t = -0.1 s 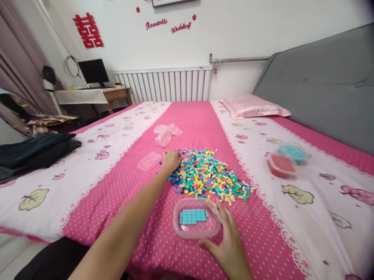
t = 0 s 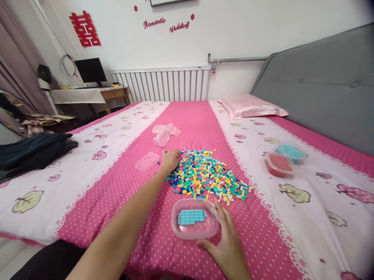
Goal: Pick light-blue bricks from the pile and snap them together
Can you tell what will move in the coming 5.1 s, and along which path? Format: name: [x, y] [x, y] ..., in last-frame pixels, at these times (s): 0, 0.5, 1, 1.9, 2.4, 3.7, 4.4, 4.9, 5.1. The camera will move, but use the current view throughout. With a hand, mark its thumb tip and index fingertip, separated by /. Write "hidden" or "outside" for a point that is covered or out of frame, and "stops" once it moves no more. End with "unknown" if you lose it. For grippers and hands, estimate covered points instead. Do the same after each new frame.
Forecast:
light-blue brick: hidden hidden hidden [194, 209] [201, 207] hidden hidden hidden hidden
right hand: [197, 236]/[216, 201] [195, 240]/[215, 202] [208, 254]/[222, 200] [199, 210]/[193, 213] [206, 210]/[198, 208] [206, 218]/[203, 226] [208, 218]/[204, 226] [198, 212]/[190, 213] [202, 214]/[194, 215]

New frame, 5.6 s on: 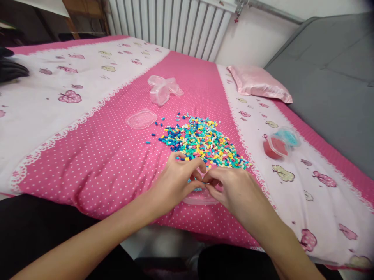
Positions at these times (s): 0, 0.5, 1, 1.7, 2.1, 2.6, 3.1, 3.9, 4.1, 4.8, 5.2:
left hand: [201, 182]/[203, 175] [203, 199]/[196, 194] [196, 222]/[196, 200] [196, 218]/[195, 198] [195, 220]/[195, 197] [195, 220]/[195, 197] [197, 219]/[196, 196] [195, 220]/[195, 197] [195, 218]/[196, 198] [192, 217]/[190, 199] [189, 207]/[184, 191]

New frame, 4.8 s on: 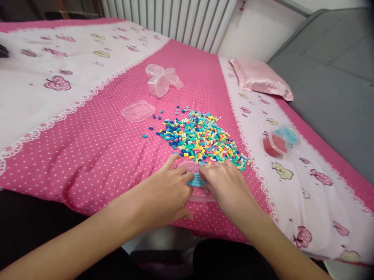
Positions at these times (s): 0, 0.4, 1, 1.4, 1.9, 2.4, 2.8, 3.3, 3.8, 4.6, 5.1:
left hand: [190, 215]/[189, 196] [187, 206]/[182, 188] [182, 207]/[181, 188] [183, 206]/[181, 188] [183, 206]/[182, 188] [182, 204]/[181, 190] [174, 167]/[183, 149] [162, 138]/[162, 128] unknown
right hand: [206, 176]/[204, 183] [205, 177]/[205, 183] [206, 176]/[205, 182] [207, 174]/[205, 182] [205, 175]/[205, 182] [206, 178]/[205, 182] [242, 169]/[236, 165] [232, 174]/[228, 167] [228, 171]/[227, 164] [233, 171]/[239, 160] [234, 171]/[240, 160]

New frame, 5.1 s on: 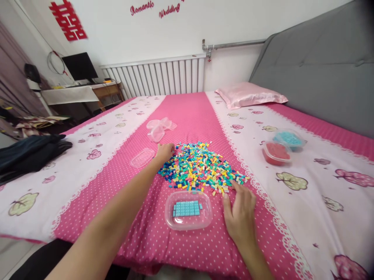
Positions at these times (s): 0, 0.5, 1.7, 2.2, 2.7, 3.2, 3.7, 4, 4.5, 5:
light-blue brick: hidden hidden [170, 209] [181, 211] hidden hidden hidden hidden hidden hidden
left hand: [177, 152]/[175, 147] [173, 160]/[173, 158] [172, 211]/[169, 210] [166, 209]/[168, 212] [167, 212]/[171, 216] [167, 214]/[169, 218] stops
right hand: [225, 195]/[229, 182] [227, 195]/[229, 182] [173, 210]/[166, 210] [186, 210]/[178, 219] [189, 218]/[184, 227] [189, 219]/[184, 225] [187, 216]/[185, 222] [186, 216]/[183, 221] [186, 219]/[182, 222] [186, 219]/[183, 223]

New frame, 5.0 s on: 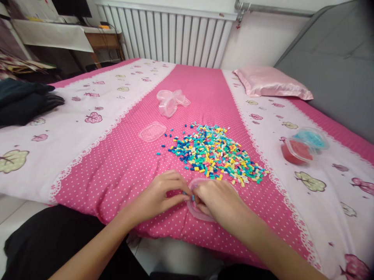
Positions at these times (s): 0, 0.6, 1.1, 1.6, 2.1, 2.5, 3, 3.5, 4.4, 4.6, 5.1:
light-blue brick: [192, 198] [193, 198] [199, 194] [200, 200] hidden hidden hidden hidden hidden hidden hidden
left hand: [190, 197]/[190, 198] [190, 197]/[191, 199] [201, 195]/[193, 193] [208, 208]/[194, 196] [199, 226]/[199, 200] [201, 207]/[196, 199] [194, 195]/[192, 199] [192, 193]/[189, 201] [198, 221]/[195, 202] [200, 217]/[196, 200] [200, 214]/[195, 202]
right hand: [203, 201]/[200, 205] [204, 201]/[200, 205] [202, 196]/[195, 197] [207, 205]/[200, 204] [208, 205]/[203, 210] [201, 201]/[201, 207] [187, 203]/[186, 190] [200, 196]/[197, 199] [205, 195]/[202, 195] stops

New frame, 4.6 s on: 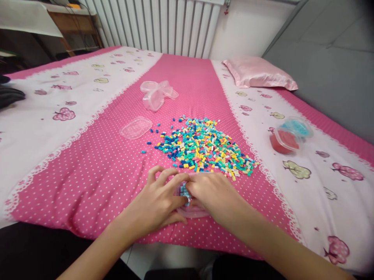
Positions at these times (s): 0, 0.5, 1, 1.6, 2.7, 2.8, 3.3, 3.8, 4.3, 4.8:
left hand: [190, 220]/[185, 202] [190, 216]/[184, 204] [193, 214]/[184, 203] [191, 212]/[186, 204] [186, 219]/[181, 181] [187, 225]/[184, 175] [187, 212]/[187, 176] [180, 221]/[181, 177] [183, 230]/[180, 189] [182, 218]/[180, 188]
right hand: [194, 194]/[191, 192] [194, 194]/[191, 192] [193, 194]/[191, 192] [194, 195]/[191, 191] [200, 195]/[204, 195] [206, 183]/[210, 186] [233, 194]/[226, 181] [230, 190]/[220, 183] stops

